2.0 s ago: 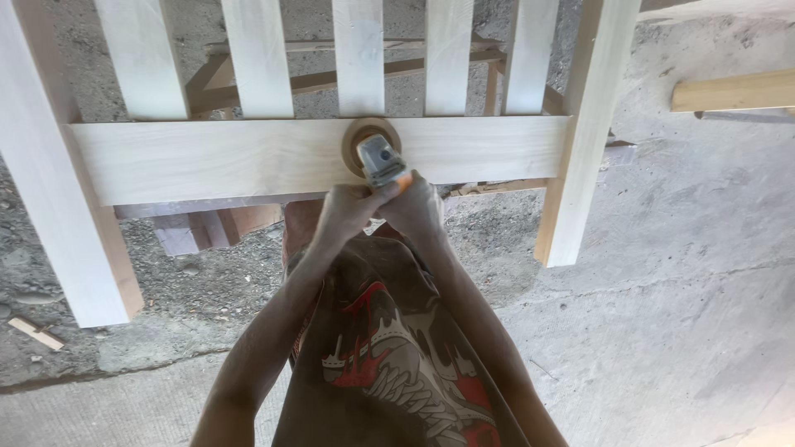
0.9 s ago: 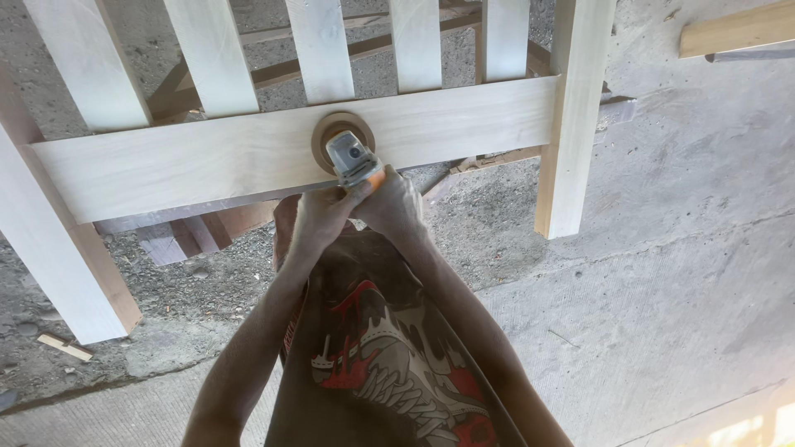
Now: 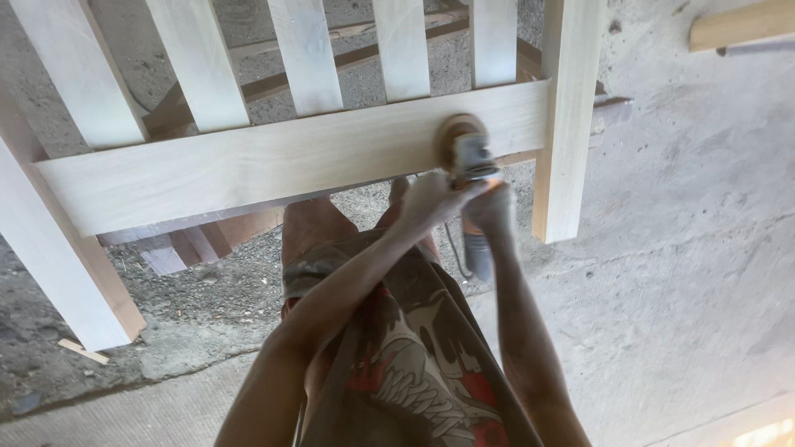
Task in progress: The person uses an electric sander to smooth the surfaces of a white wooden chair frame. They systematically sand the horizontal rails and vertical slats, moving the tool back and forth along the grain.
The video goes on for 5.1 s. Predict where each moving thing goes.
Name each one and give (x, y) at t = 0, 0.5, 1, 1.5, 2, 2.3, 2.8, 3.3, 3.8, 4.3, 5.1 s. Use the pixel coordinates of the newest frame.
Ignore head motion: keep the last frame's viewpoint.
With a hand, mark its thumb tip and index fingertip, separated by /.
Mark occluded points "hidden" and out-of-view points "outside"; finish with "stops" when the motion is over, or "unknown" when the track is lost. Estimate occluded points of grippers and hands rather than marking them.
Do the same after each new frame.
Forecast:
orange and grey corded electric sander: (475, 174) (403, 172) (495, 163) (499, 132) (462, 134) (497, 128) (487, 131) (487, 149) (481, 149) (515, 164) (502, 140)
left hand: (483, 189)/(456, 201) (410, 193)/(395, 209) (504, 177)/(472, 197) (511, 146)/(483, 165) (472, 146)/(453, 157) (504, 141)/(476, 155) (497, 144)/(472, 156) (495, 160)/(475, 175) (490, 159)/(470, 172) (522, 176)/(491, 191) (238, 154)/(184, 132)
right hand: (468, 196)/(473, 192) (389, 203)/(417, 184) (473, 177)/(492, 186) (476, 154)/(491, 162) (450, 160)/(472, 156) (478, 158)/(497, 151) (466, 156)/(491, 157) (471, 169)/(497, 165) (465, 169)/(492, 166) (496, 179)/(508, 180) (481, 146)/(493, 140)

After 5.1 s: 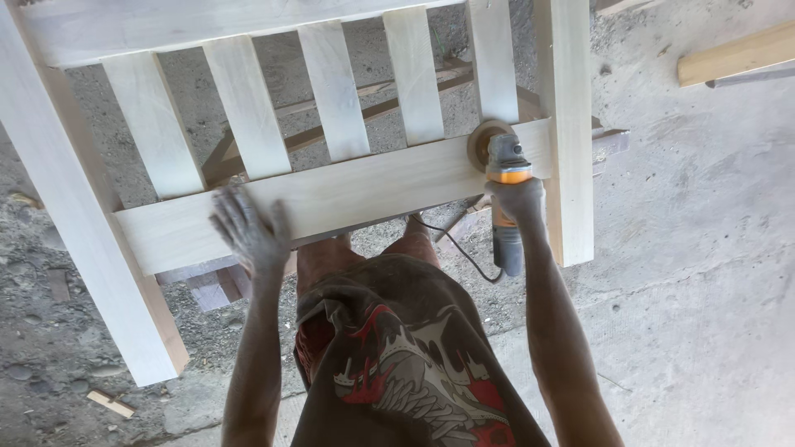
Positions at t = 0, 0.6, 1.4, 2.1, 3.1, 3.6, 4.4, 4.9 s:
orange and grey corded electric sander: (507, 180) (511, 194) (506, 184) (539, 179) (416, 184) (539, 174) (421, 200) (518, 198)
left hand: (275, 198)/(230, 181) (245, 190)/(190, 191) (248, 183)/(195, 183) (334, 176)/(296, 163) (221, 171)/(176, 170) (378, 192)/(352, 167) (427, 210)/(411, 206) (523, 209)/(503, 209)
right hand: (488, 186)/(499, 181) (491, 200)/(499, 190) (488, 191)/(500, 186) (520, 186)/(533, 180) (403, 202)/(413, 193) (518, 191)/(531, 175) (412, 222)/(430, 202) (503, 220)/(517, 205)

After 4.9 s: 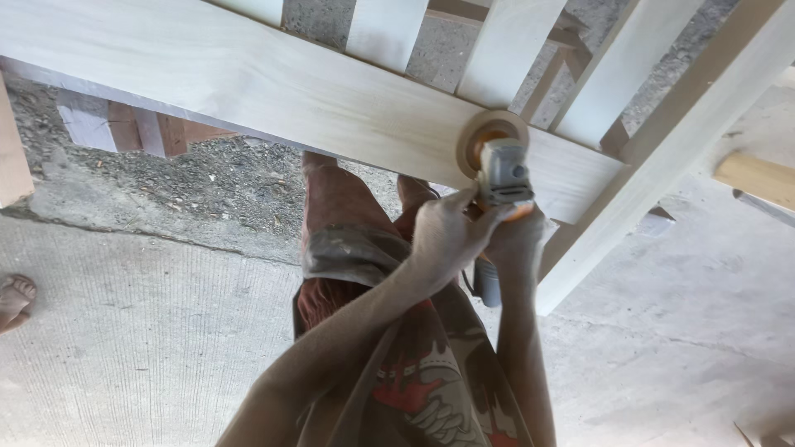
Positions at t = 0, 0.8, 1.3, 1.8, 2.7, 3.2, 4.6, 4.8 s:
orange and grey corded electric sander: (504, 189) (476, 187) (406, 146) (293, 93) (365, 124) (195, 55) (458, 156) (491, 171)
left hand: (507, 207)/(481, 192) (478, 213)/(449, 181) (402, 172)/(383, 165) (279, 116)/(269, 99) (356, 147)/(340, 141) (177, 81)/(175, 69) (455, 180)/(428, 182) (494, 192)/(468, 190)
right hand: (472, 203)/(495, 194) (441, 203)/(471, 189) (372, 169)/(406, 159) (284, 128)/(316, 121) (323, 142)/(359, 132) (192, 107)/(245, 100) (430, 178)/(452, 177) (463, 180)/(476, 184)

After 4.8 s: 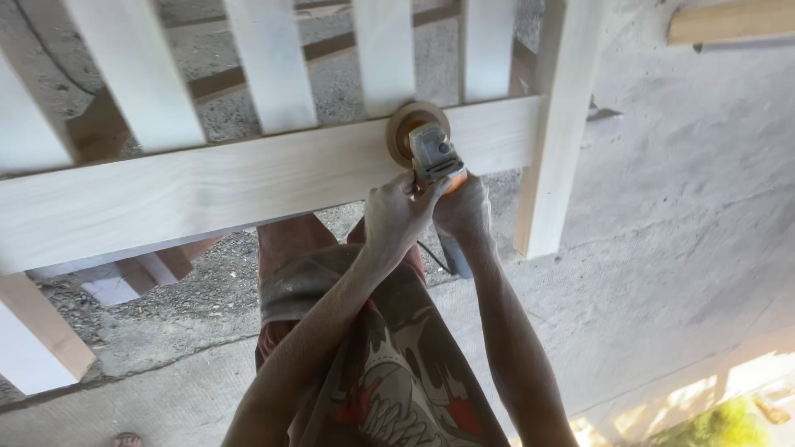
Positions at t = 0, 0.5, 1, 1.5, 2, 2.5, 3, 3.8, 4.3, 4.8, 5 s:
orange and grey corded electric sander: (437, 165) (460, 160) (461, 174) (461, 176) (441, 166) (441, 169) (452, 164) (426, 179) (454, 186) (474, 176) (472, 168)
left hand: (445, 184)/(425, 191) (467, 180)/(446, 187) (474, 189)/(452, 193) (474, 190)/(454, 191) (447, 187)/(428, 189) (445, 191)/(424, 191) (457, 185)/(434, 192) (450, 196)/(426, 191) (468, 202)/(447, 198) (489, 194)/(463, 193) (486, 187)/(461, 186)
right hand: (418, 184)/(434, 179) (446, 185)/(458, 185) (441, 192)/(454, 186) (440, 198)/(454, 198) (430, 186)/(449, 187) (431, 188)/(447, 190) (434, 187)/(450, 182) (410, 203)/(429, 201) (437, 207)/(455, 206) (457, 195)/(470, 196) (452, 191)/(467, 194)

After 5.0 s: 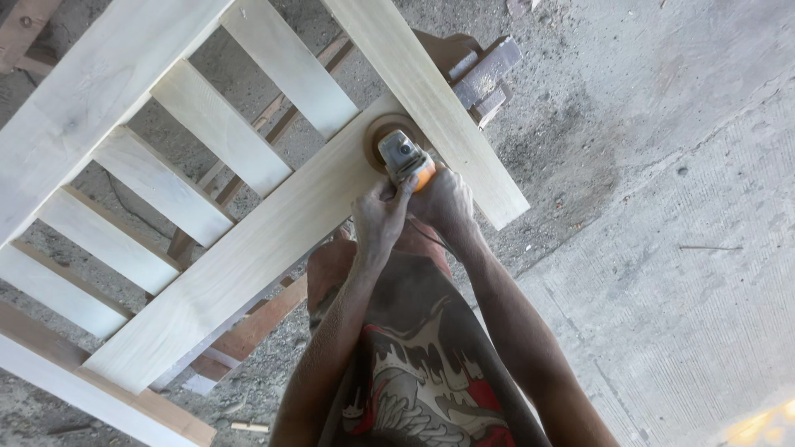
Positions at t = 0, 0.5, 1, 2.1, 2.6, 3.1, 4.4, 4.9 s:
orange and grey corded electric sander: (407, 163) (385, 179) (415, 160) outside (169, 27) (154, 66) (175, 58) (179, 31)
left hand: (413, 179)/(405, 184) (392, 197)/(383, 200) (409, 174)/(403, 192) (113, 383)/(148, 375) (188, 226)/(206, 228) (142, 83)/(185, 110) (129, 53)/(152, 54) (176, 35)/(211, 77)
right hand: (402, 192)/(429, 184) (378, 214)/(407, 189) (415, 174)/(436, 170) outside (177, 59)/(186, 38) (160, 89)/(181, 75) (196, 72)/(220, 69) (183, 53)/(210, 51)

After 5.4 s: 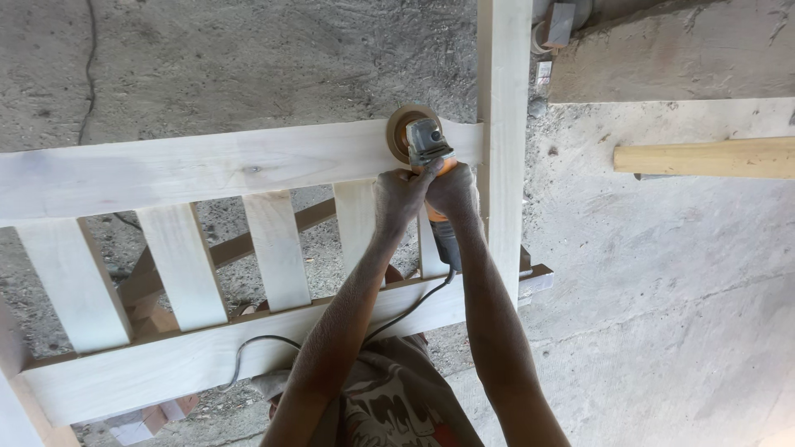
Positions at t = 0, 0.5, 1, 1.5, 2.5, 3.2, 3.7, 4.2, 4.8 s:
orange and grey corded electric sander: (430, 161) (460, 168) (469, 177) (402, 171) (405, 162) (332, 171) (327, 178) (444, 164) (411, 155)
left hand: (438, 165)/(422, 192) (471, 168)/(452, 180) (479, 180)/(458, 198) (405, 181)/(395, 202) (411, 164)/(398, 182) (322, 187)/(317, 196) (296, 173)/(292, 174) (455, 169)/(435, 170) (413, 151)/(384, 121)
right hand: (420, 172)/(435, 177) (450, 177)/(460, 182) (452, 185)/(464, 188) (391, 194)/(410, 189) (396, 171)/(413, 174) (331, 177)/(354, 178) (326, 167)/(350, 170) (444, 150)/(458, 161) (411, 140)/(415, 151)

